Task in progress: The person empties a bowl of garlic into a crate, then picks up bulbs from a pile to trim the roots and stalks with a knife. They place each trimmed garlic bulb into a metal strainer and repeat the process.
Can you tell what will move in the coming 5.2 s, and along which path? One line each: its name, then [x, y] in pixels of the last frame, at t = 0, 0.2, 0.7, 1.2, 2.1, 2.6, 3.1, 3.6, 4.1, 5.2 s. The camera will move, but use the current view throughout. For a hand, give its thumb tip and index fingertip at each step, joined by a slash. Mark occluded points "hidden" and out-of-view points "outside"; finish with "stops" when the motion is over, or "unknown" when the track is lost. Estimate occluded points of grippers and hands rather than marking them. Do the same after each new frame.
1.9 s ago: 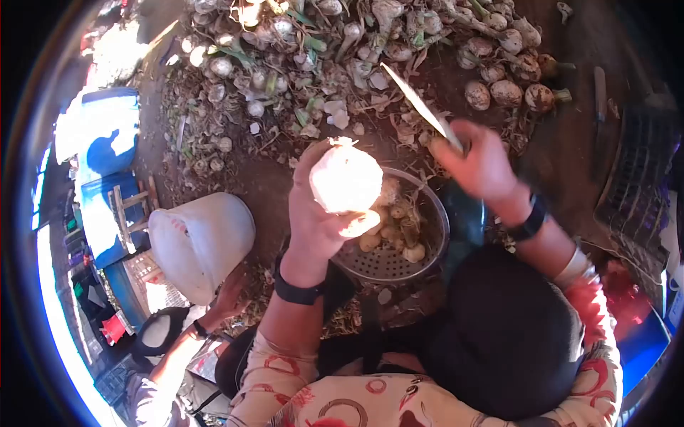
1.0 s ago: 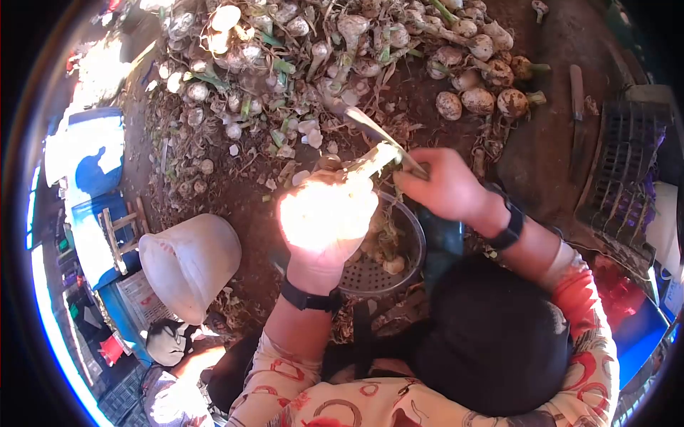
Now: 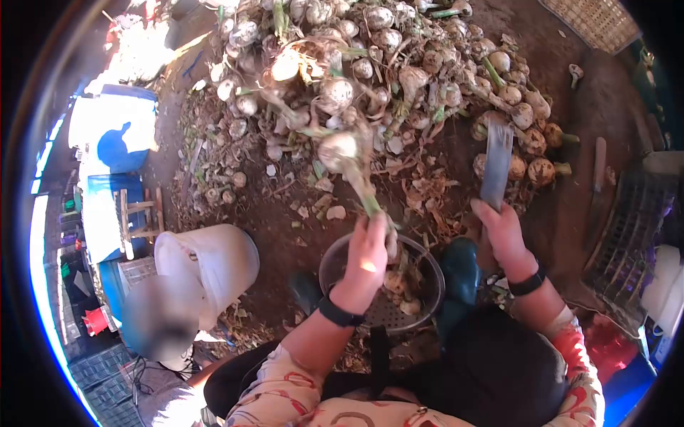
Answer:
cleaver: [497, 165] [500, 150] [494, 177] [545, 152] [532, 140] [423, 203] [445, 185] [451, 178] [493, 167] [379, 300]
large garlic bulb: [341, 151] [452, 207] [431, 267] [416, 250] [367, 223] [387, 232] [381, 297] [321, 229] [372, 269] hidden
garlic bulb with stalk: hidden hidden hidden hidden [408, 199] [408, 199] [408, 199] [408, 199] [408, 199] [392, 253]
left hand: [373, 208]/[385, 219] [422, 293]/[414, 286] [425, 266]/[422, 247] [429, 263]/[420, 234] [355, 220]/[372, 190] [421, 252]/[399, 209] [399, 298]/[381, 252] [309, 254]/[327, 218] [385, 275]/[379, 247] [406, 262]/[390, 230]
right hand: [474, 202]/[474, 211] [486, 187]/[471, 190] [445, 223]/[448, 221] [494, 181]/[499, 188] [480, 206]/[482, 189] [454, 236]/[467, 229] [453, 225]/[459, 218] [450, 232]/[453, 225] [484, 207]/[487, 205] [434, 287]/[447, 276]

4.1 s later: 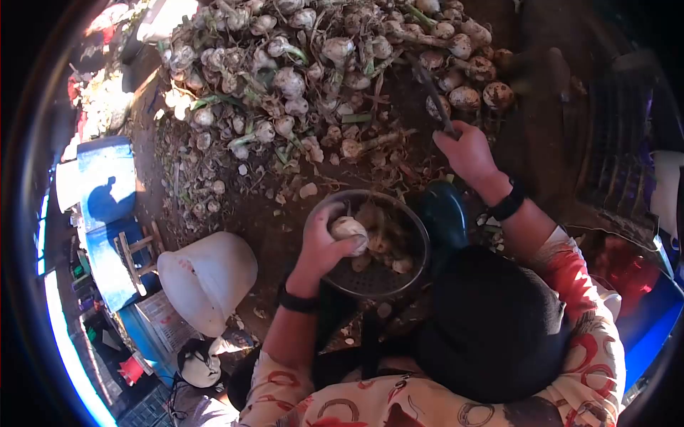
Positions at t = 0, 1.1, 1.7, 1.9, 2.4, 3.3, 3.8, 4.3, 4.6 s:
cleaver: [433, 94] [336, 254] [365, 133] [386, 106] [421, 103] [326, 252] [400, 120] [413, 98] [410, 123]
large garlic bulb: [347, 234] hidden [357, 213] stops
garlic bulb with stalk: [351, 148] [335, 202] [313, 192] [285, 193] [343, 253] [343, 253] [343, 253] [343, 253] hidden
small garlic bulb with stalk: [284, 125] [284, 125] [284, 125] [284, 125] [284, 125] [323, 207] [311, 184] [345, 250] [362, 280]
left hand: [354, 233]/[342, 208] [344, 204]/[324, 178] [326, 212]/[293, 161] [288, 196]/[270, 167] [317, 192]/[297, 174] [296, 208]/[315, 196] [312, 203]/[266, 164] [295, 183]/[283, 175] [325, 154]/[314, 135]
right hand: [436, 136]/[443, 135] [393, 227]/[400, 210] [407, 161]/[411, 151] [402, 154]/[407, 148] [434, 151]/[441, 154] [376, 218]/[380, 204] [382, 164]/[394, 161] [415, 150]/[423, 152] [420, 161]/[430, 162]

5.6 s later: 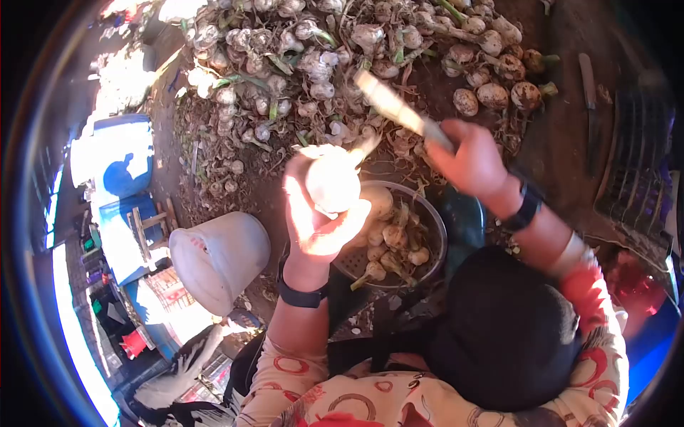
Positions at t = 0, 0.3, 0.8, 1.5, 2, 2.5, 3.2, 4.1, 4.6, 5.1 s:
cleaver: [398, 110] [402, 132] [435, 125] [447, 143] [454, 140] [459, 138] [413, 119] [481, 119] [510, 122] [529, 76]
brownish garlic bulb: [332, 184] [311, 186] [343, 232] hidden hidden hidden hidden hidden hidden hidden
tiny garlic bulb: [366, 132] [366, 132] [367, 131] [426, 189] hidden hidden hidden hidden hidden hidden
small garlic bulb: hidden hidden hidden hidden hidden [302, 110] [331, 174] hidden hidden hidden
garlic bulb with dry stalk: hidden hidden hidden hidden hidden hidden hidden hidden [414, 38] [432, 45]
left hand: [355, 206]/[314, 154] [331, 202]/[308, 164] [369, 140]/[359, 122] [433, 191]/[442, 180] [586, 264]/[599, 218] [303, 111]/[293, 117] [347, 188]/[330, 150] [397, 152]/[392, 147] [411, 51]/[420, 56] [419, 94]/[416, 90]
right hand: [435, 145]/[436, 134] [421, 172]/[425, 167] [443, 163]/[451, 162] [460, 190]/[463, 186] [484, 192]/[483, 183] [460, 174]/[467, 169] [432, 150]/[444, 144] [496, 172]/[496, 166] [494, 154]/[495, 152] [500, 110]/[496, 114]

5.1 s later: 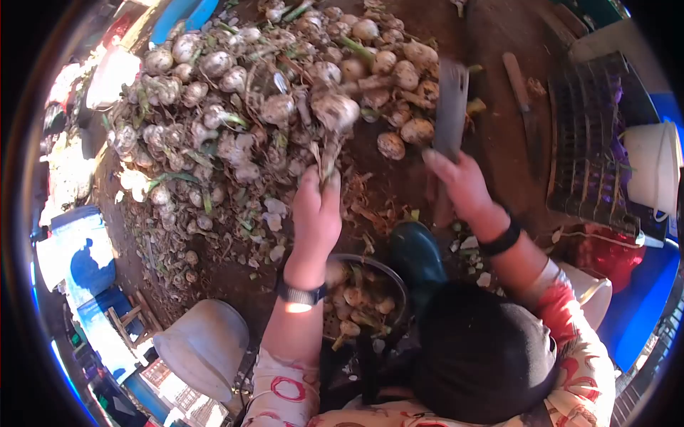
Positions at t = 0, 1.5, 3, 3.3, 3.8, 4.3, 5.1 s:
cleaver: [450, 109] [375, 204] [339, 257] [330, 289] [382, 156] [370, 152] [360, 150]
garlic bulb with dry stalk: [336, 111] [268, 293] hidden hidden hidden hidden hidden
garlic bulb with thick stalk: hidden hidden [317, 289] [319, 261] [282, 281] [290, 286] [336, 325]
left hand: [335, 173]/[331, 167] [292, 308]/[274, 275] [355, 297]/[317, 268] [322, 282]/[315, 247] [310, 282]/[263, 253] [317, 276]/[307, 256] [352, 330]/[337, 311]
right hand: [424, 161]/[422, 163] [385, 235]/[386, 227] [381, 243]/[385, 230] [374, 263]/[375, 245] [377, 220]/[380, 218] [384, 219]/[385, 207] [396, 165]/[397, 155]

